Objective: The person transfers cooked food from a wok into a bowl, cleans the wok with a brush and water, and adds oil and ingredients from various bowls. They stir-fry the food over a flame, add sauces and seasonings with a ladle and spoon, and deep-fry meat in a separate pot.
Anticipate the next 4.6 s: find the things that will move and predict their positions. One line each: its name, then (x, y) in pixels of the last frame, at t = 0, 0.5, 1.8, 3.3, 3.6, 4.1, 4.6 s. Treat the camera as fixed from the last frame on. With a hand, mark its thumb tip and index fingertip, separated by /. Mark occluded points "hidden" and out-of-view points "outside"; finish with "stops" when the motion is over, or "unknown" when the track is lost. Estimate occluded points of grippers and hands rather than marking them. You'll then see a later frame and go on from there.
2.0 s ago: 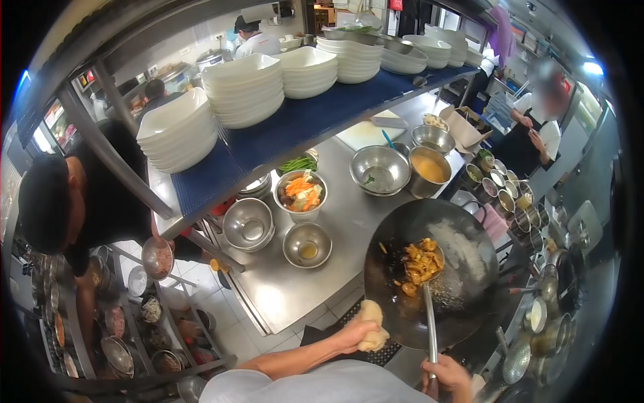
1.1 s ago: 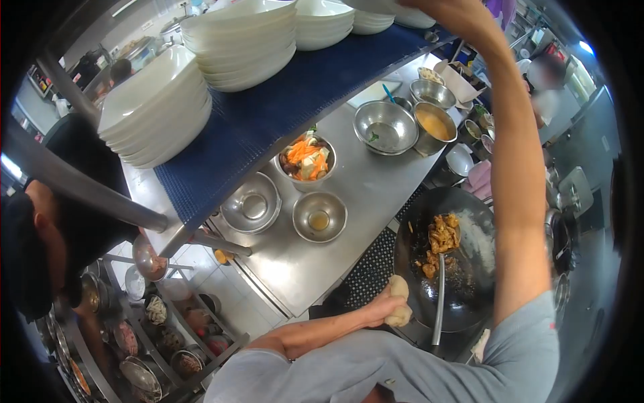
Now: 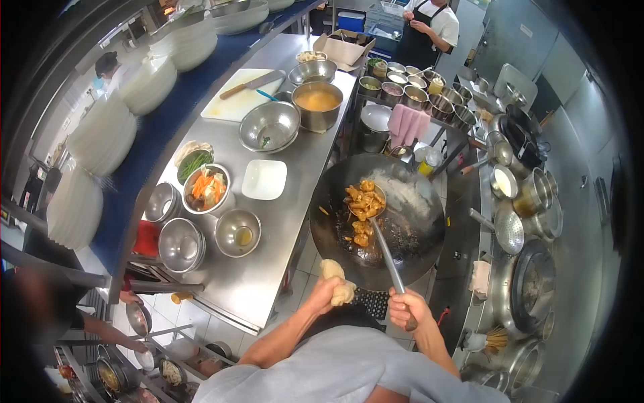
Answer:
large black wok: (377, 222) (386, 212) (375, 216) (368, 221) (365, 210) (353, 212) (399, 212)
long steel ladle: (383, 247) (332, 212) (424, 252) (317, 201) (287, 205) (285, 201) (426, 260)
beige cloth: (337, 282) (343, 281) (345, 275) (319, 289) (311, 286) (306, 286) (355, 278)
browned meat pieces: (364, 204) (301, 157) (264, 182) stops
left hand: (343, 282)/(344, 273) (349, 283)/(350, 272) (349, 273)/(347, 261) (323, 289)/(324, 276) (316, 286)/(315, 272) (311, 287)/(307, 271) (363, 279)/(364, 261)
right hand: (397, 297)/(394, 294) (373, 274)/(369, 269) (423, 291)/(425, 289) (354, 262)/(348, 254) (325, 245)/(326, 232) (322, 243)/(322, 228) (426, 327)/(431, 312)

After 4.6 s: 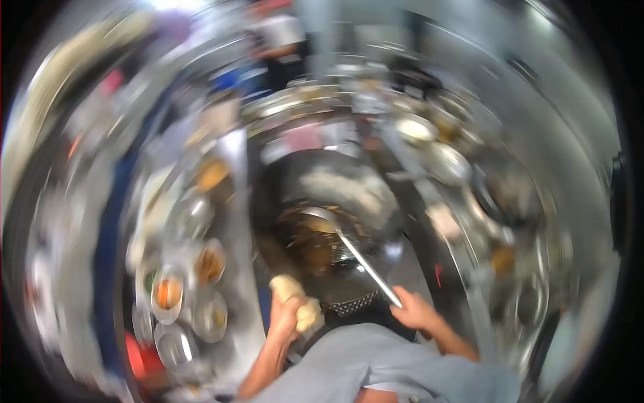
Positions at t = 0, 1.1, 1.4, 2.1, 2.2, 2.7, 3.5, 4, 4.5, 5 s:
large black wok: (327, 224) (507, 182) stops
long steel ladle: (354, 252) (523, 244) (558, 274) (558, 212) (549, 203) (487, 176) (473, 172) (452, 155) (438, 167) (430, 172)
beige cloth: (297, 303) (539, 219) (544, 145) (470, 167) (483, 172) (484, 157) (461, 177) (441, 184) (439, 182) (487, 193)
bamboo wok brush: (495, 262) (495, 262) (495, 262) (495, 262) (495, 262) (495, 261) (538, 155) (498, 160) (512, 187) (530, 183)
left hand: (302, 301)/(298, 285) (535, 222)/(544, 222) (538, 140)/(546, 142) (470, 154)/(480, 175) (485, 161)/(496, 185) (485, 149)/(493, 164) (459, 177)/(462, 171) (438, 190)/(435, 176) (444, 183)/(444, 174) (491, 183)/(492, 195)
right hand: (394, 307)/(393, 291) (517, 288)/(517, 289) (552, 283)/(556, 285) (561, 221)/(555, 213) (552, 212)/(546, 203) (475, 269)/(487, 280) (541, 174)/(548, 167) (498, 177)/(504, 174) (516, 198)/(518, 198) (526, 199)/(527, 201)

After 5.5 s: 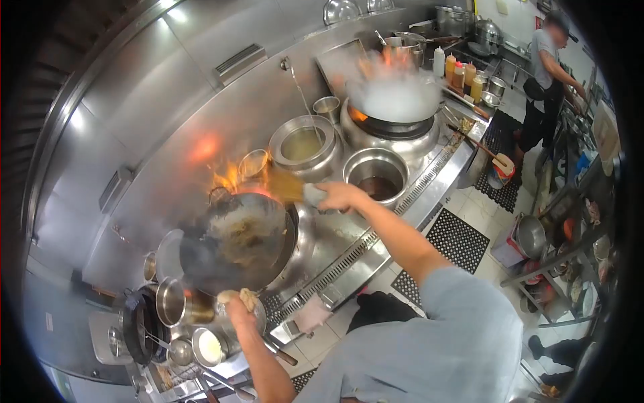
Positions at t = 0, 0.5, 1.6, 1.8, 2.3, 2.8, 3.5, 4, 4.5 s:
large black wok: (238, 245) (229, 222) (237, 231) (244, 235) stops
long steel ladle: (264, 340) (264, 340) (264, 340) (264, 340) (264, 340) (264, 340) (356, 222) (401, 188) (380, 163)
beige cloth: (238, 299) (208, 265) (256, 282) (257, 281) (262, 310) outside (334, 377) (253, 281) (338, 345)
bamboo wok brush: (299, 190) (361, 255) (239, 267) (248, 175) (270, 168) (350, 232) stops
left hand: (236, 291)/(239, 291) (211, 263)/(196, 267) (251, 277)/(245, 285) (252, 277)/(247, 284) (254, 311)/(260, 304) outside (320, 378)/(328, 363) (249, 272)/(251, 272) (314, 352)/(325, 336)
right hand: (320, 210)/(317, 188) (375, 282)/(378, 263) (259, 264)/(250, 253) (261, 189)/(251, 180) (285, 185)/(280, 163) (305, 335)/(305, 321) (397, 284)/(397, 271) (425, 192)/(428, 194) (431, 170)/(417, 171)

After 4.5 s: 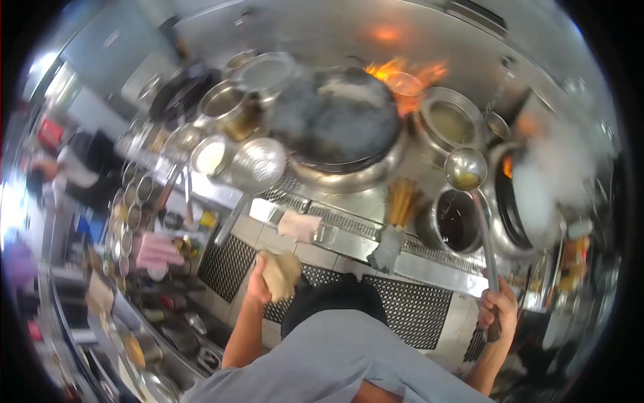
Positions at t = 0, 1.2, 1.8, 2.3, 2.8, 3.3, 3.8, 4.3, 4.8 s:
long steel ladle: (483, 232) hidden (280, 157) (280, 157) (280, 157) (280, 157) (346, 150) (356, 133) (245, 77)
beige cloth: (281, 274) hidden outside (150, 342) (149, 313) (147, 254) (188, 193) (248, 126) (179, 251)
steel mixing bowl: hidden outside outside (139, 337) (135, 295) (148, 213) (278, 98) (257, 85) (179, 215)
sliced mixed vegetables: hidden outside outside (165, 349) (152, 300) (167, 213) (302, 109) (333, 123) (333, 123)
pinch of chopped red onion: hidden hidden hidden (128, 267) (107, 261) (265, 97) (317, 114) hidden hidden
left hand: (262, 257)/(284, 256) outside outside (142, 347)/(144, 349) (138, 311)/(140, 311) (140, 236)/(143, 232) (269, 113)/(268, 105) (249, 107)/(247, 104) (173, 235)/(172, 237)
right hand: (492, 292)/(486, 273) (161, 317)/(156, 311) (134, 251)/(133, 248) (128, 269)/(128, 267) (106, 262)/(106, 262) (253, 97)/(261, 91) (341, 211)/(353, 203) (355, 198)/(369, 185) (262, 77)/(260, 77)

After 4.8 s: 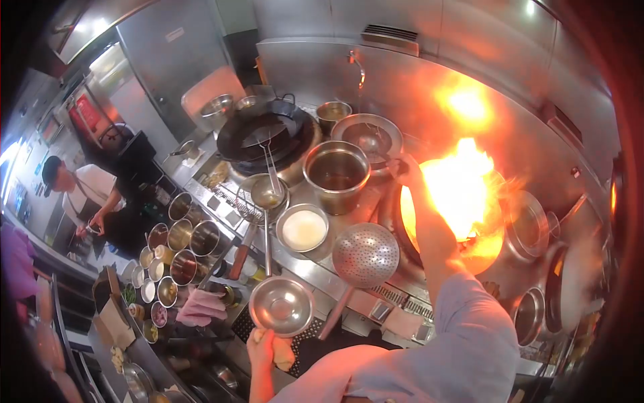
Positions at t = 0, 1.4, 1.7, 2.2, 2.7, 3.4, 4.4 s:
long steel ladle: (387, 156) (401, 163) (490, 220) (487, 301) (533, 324) hidden hidden
beige cloth: (281, 351) (257, 361) (265, 374) outside outside hidden hidden
steel mixing bowl: (281, 306) (252, 316) (248, 341) outside outside hidden hidden
left hand: (272, 330)/(270, 332) (246, 340)/(245, 340) (247, 364)/(247, 359) outside outside unknown
right hand: (395, 157)/(393, 157) (426, 164)/(409, 165) (499, 225)/(484, 222) (489, 311)/(489, 295) (463, 332)/(469, 310) (547, 380)/(558, 361) unknown

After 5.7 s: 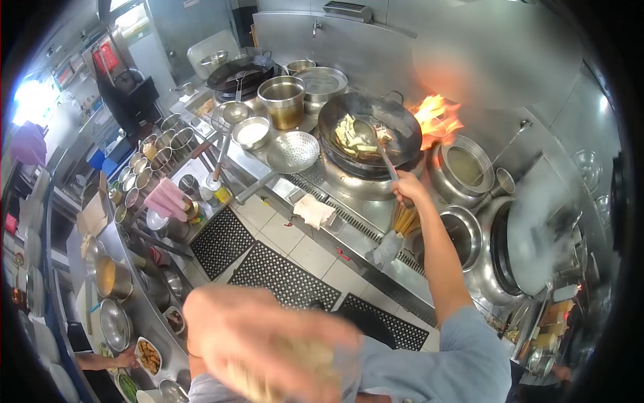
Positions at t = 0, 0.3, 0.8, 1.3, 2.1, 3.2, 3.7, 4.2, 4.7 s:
long steel ladle: (383, 156) (392, 138) (225, 113) (172, 136) (172, 132) (201, 111) (355, 125) (334, 134) (144, 121)
beige cloth: (282, 368) (271, 321) (223, 330) (200, 333) (167, 279) (189, 217) (328, 153) (259, 124) (145, 128)
left hand: outside/(338, 373) (252, 312)/(274, 300) (210, 328)/(224, 316) (198, 324)/(202, 321) (170, 271)/(173, 270) (195, 215)/(202, 209) (333, 156)/(337, 143) (254, 110)/(270, 113) (146, 125)/(151, 118)
right hand: (396, 188)/(393, 178) (391, 187)/(393, 168) (239, 138)/(234, 132) (184, 152)/(186, 148) (182, 134)/(184, 133) (215, 130)/(208, 128) (341, 164)/(355, 154) (300, 163)/(321, 156) (162, 145)/(165, 142)

